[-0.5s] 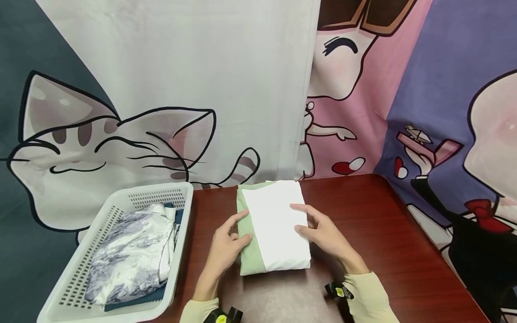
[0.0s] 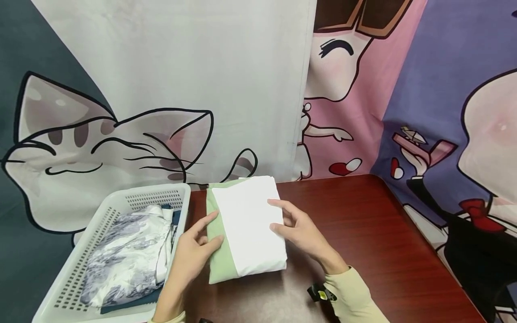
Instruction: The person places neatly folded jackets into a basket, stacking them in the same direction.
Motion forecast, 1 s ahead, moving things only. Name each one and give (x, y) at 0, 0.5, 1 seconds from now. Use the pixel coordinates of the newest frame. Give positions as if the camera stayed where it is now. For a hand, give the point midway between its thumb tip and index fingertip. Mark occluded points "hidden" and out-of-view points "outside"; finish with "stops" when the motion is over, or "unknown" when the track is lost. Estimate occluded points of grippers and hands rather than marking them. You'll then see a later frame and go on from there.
folded white and green jacket: (245, 228) (213, 231) (169, 233)
left hand: (219, 226) (181, 228) (132, 230)
right hand: (268, 216) (238, 215) (198, 221)

